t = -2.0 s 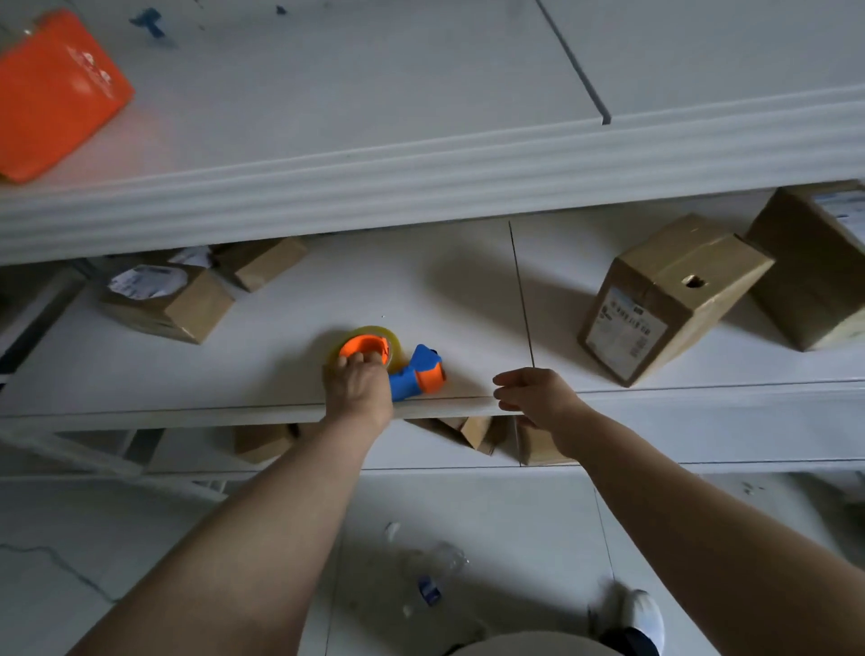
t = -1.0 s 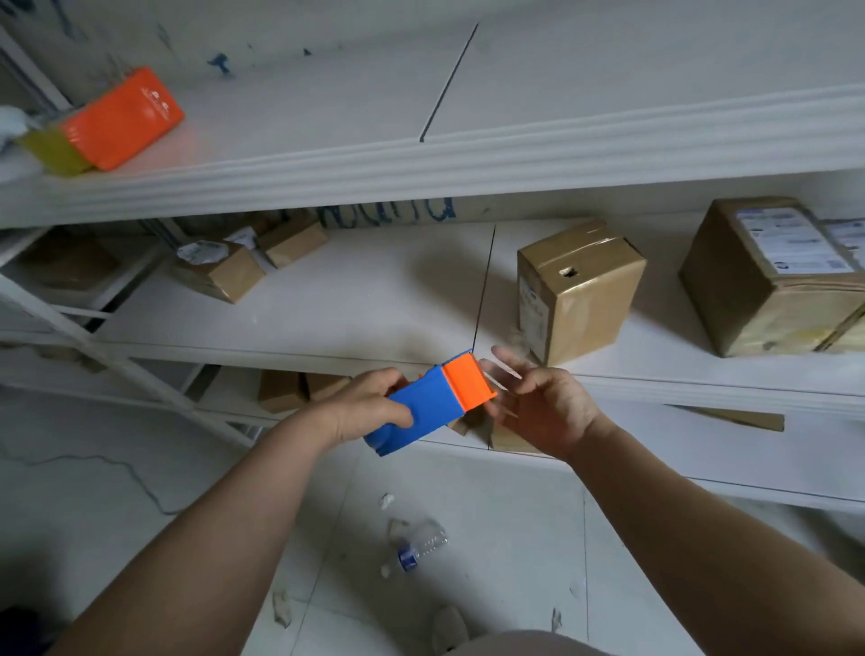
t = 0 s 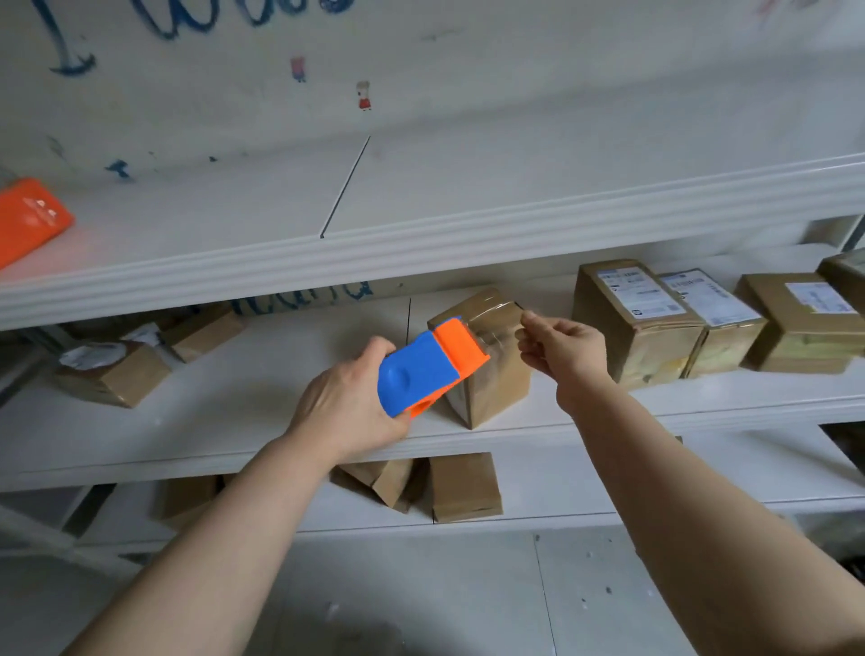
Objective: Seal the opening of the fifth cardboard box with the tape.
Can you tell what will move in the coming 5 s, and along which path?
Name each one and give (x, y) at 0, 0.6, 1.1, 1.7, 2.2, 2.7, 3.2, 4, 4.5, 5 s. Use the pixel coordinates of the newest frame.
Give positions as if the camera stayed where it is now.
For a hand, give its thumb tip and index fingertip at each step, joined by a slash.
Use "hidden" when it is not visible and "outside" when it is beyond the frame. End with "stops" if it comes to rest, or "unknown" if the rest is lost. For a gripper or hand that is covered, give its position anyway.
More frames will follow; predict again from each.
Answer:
blue and orange tape dispenser: (424, 372) (377, 375) (430, 375) (499, 401) (524, 412) (513, 417) (455, 408) (395, 371) (398, 363) (398, 370)
left hand: (413, 405)/(394, 358) (367, 412)/(366, 369) (417, 411)/(414, 365) (498, 432)/(483, 395) (524, 437)/(509, 404) (513, 446)/(495, 409) (452, 444)/(444, 374) (380, 408)/(384, 349) (387, 396)/(389, 341) (390, 403)/(389, 351)
right hand: (525, 314)/(523, 325) (540, 329)/(533, 354) (545, 333)/(529, 347) (597, 398)/(594, 411) (603, 422)/(606, 427) (621, 366)/(563, 394) (541, 363)/(542, 365) (536, 279)/(543, 270) (526, 283)/(528, 282) (522, 296)/(529, 290)

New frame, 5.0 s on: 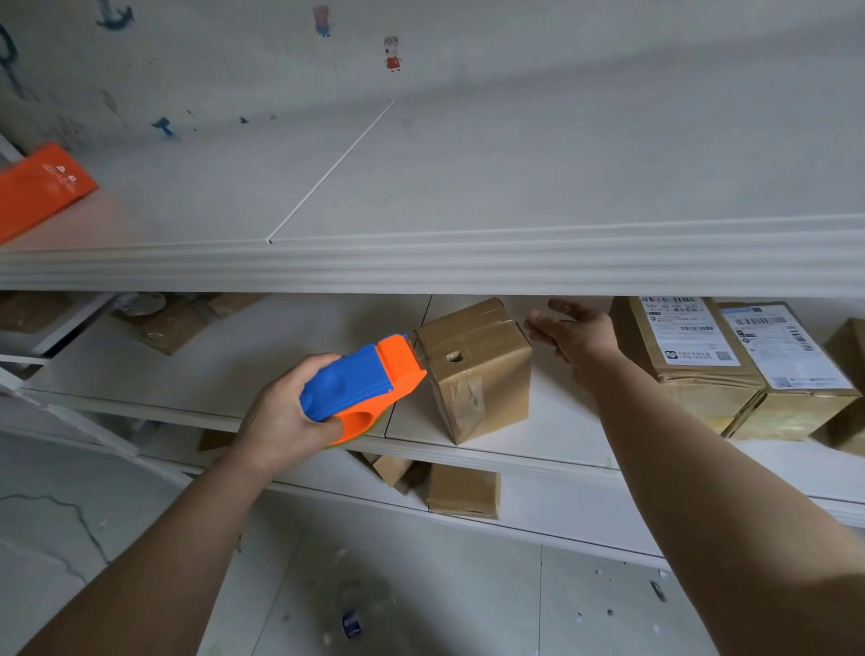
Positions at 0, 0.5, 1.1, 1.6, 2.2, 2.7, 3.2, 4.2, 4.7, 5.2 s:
blue and orange tape dispenser: (357, 388) (371, 396) (373, 407) (378, 403) (422, 367) (453, 395) (429, 392) (329, 388) (346, 398) (349, 410)
cardboard box with a small hole: (476, 369) (476, 369) (476, 369) (468, 370) (470, 410) (480, 428) (475, 427) (477, 423) (469, 422) (477, 429)
left hand: (341, 423)/(351, 365) (356, 431)/(361, 374) (355, 441)/(360, 389) (359, 439)/(364, 384) (388, 387)/(415, 317) (398, 401)/(446, 337) (369, 387)/(410, 328) (280, 389)/(309, 347) (298, 395)/(325, 359) (302, 408)/(326, 371)
right hand: (528, 314)/(545, 304) (523, 319)/(567, 309) (546, 371)/(528, 342) (461, 398)/(432, 356) (497, 409)/(523, 353) (504, 458)/(533, 349) (504, 476)/(538, 382) (506, 477)/(536, 381) (475, 471)/(469, 375) (432, 481)/(426, 398)

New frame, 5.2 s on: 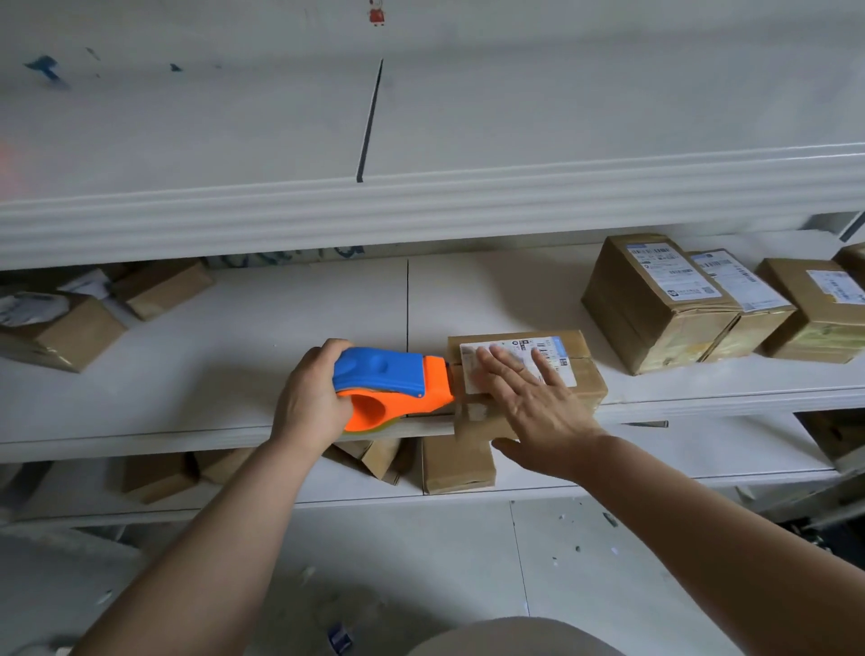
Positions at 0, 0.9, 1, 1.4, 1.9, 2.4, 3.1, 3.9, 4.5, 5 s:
blue and orange tape dispenser: (385, 388) (441, 344) (473, 339) (541, 326) (407, 332) (433, 346) (443, 354) (520, 336) (393, 363) (410, 365)
cardboard box with a small hole: (524, 383) (516, 355) (525, 363) (557, 373) (571, 359) (579, 355) (567, 360) (548, 389) (545, 383) (557, 377)
left hand: (331, 395)/(351, 350) (378, 366)/(391, 300) (408, 355)/(425, 286) (482, 328)/(495, 251) (359, 338)/(366, 292) (385, 352)/(388, 318) (395, 365)/(395, 329) (463, 334)/(470, 278) (344, 367)/(349, 331) (356, 369)/(363, 338)
right hand: (492, 441)/(475, 359) (520, 391)/(531, 269) (544, 399)/(548, 286) (573, 395)/(572, 283) (598, 389)/(574, 300) (574, 392)/(563, 280) (534, 371)/(514, 268) (591, 419)/(588, 323) (592, 418)/(585, 324) (542, 451)/(525, 347)

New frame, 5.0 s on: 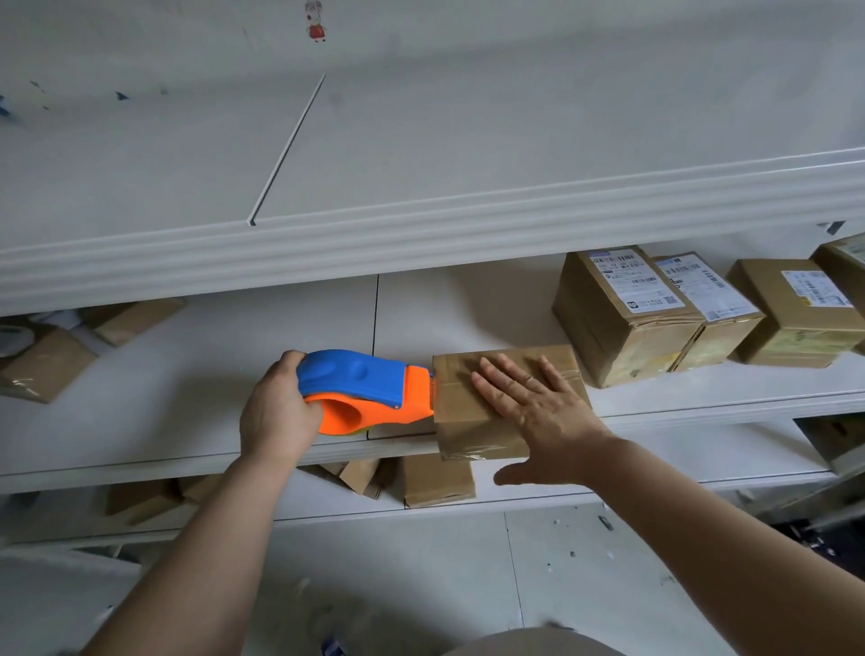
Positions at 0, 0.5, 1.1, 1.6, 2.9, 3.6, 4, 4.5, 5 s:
blue and orange tape dispenser: (359, 391) (363, 398) (473, 361) (371, 352) (380, 385) (478, 361) (318, 373) (337, 393) (344, 391)
cardboard box with a small hole: (507, 400) (514, 400) (493, 415) (506, 398) (515, 395) (490, 412) (483, 401) (481, 403) (491, 398)
left hand: (301, 399)/(309, 366) (306, 409)/(310, 373) (410, 356)/(416, 294) (318, 351)/(313, 312) (319, 398)/(321, 358) (411, 360)/(423, 299) (261, 380)/(270, 330) (281, 406)/(291, 363) (282, 403)/(291, 359)
right hand: (492, 478)/(474, 369) (439, 425)/(425, 340) (508, 441)/(520, 311) (521, 436)/(523, 321) (477, 415)/(459, 309) (507, 434)/(524, 324) (506, 433)/(517, 333) (507, 431)/(517, 328) (445, 464)/(431, 366)

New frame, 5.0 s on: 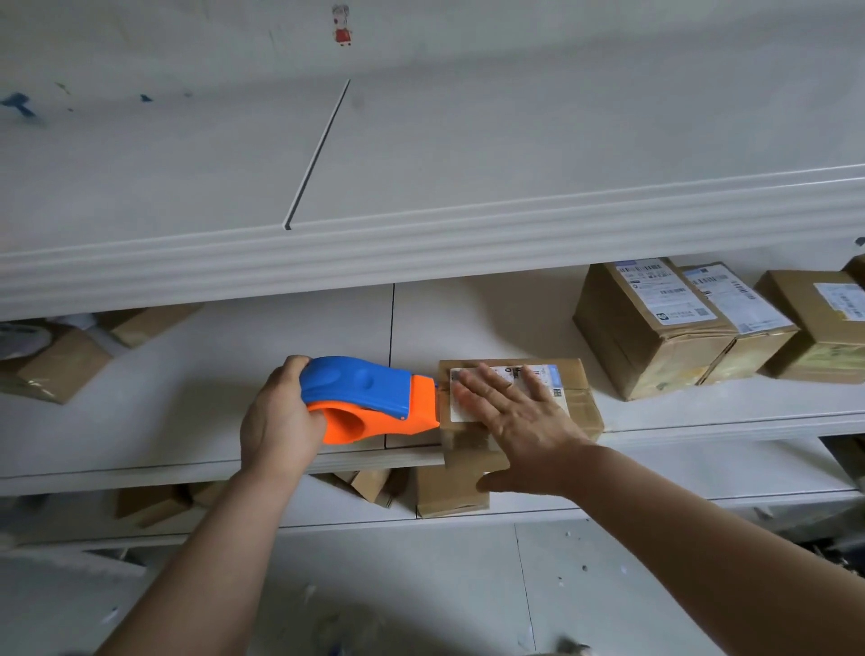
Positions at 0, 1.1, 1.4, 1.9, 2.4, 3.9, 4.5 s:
blue and orange tape dispenser: (365, 399) (506, 368) (517, 368) (353, 381) (400, 404) (322, 384) (352, 410)
cardboard box with a small hole: (518, 410) (531, 432) (534, 431) (549, 400) (542, 402) (503, 413) (498, 417)
left hand: (303, 411)/(312, 365) (430, 379)/(439, 314) (441, 378)/(448, 313) (288, 401)/(286, 343) (336, 425)/(334, 371) (267, 389)/(263, 341) (292, 415)/(296, 370)
right hand: (469, 477)/(455, 375) (551, 453)/(539, 324) (552, 454)/(540, 327) (576, 440)/(563, 323) (538, 447)/(518, 322) (537, 440)/(546, 330) (533, 451)/(519, 344)

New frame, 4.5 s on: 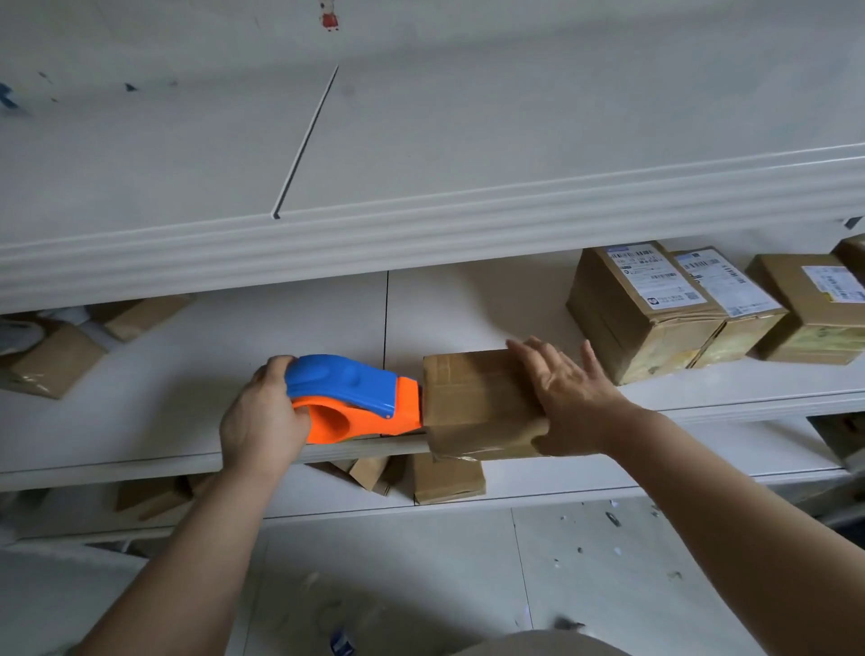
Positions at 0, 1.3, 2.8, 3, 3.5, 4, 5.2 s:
blue and orange tape dispenser: (347, 399) (311, 430) (387, 361) (386, 359) (356, 379) stops
cardboard box with a small hole: (491, 403) (536, 398) (560, 399) (555, 399) (513, 388) (508, 368) (507, 368)
left hand: (288, 405)/(290, 360) (270, 436)/(311, 375) (371, 383)/(362, 321) (353, 385)/(380, 332) (374, 399)/(385, 347) (430, 373)/(450, 349) (510, 350)/(522, 352)
right hand: (526, 436)/(511, 331) (462, 427)/(451, 336) (482, 430)/(480, 332) (498, 426)/(487, 335) (465, 419)/(450, 329) (520, 420)/(537, 297) (519, 426)/(535, 309)

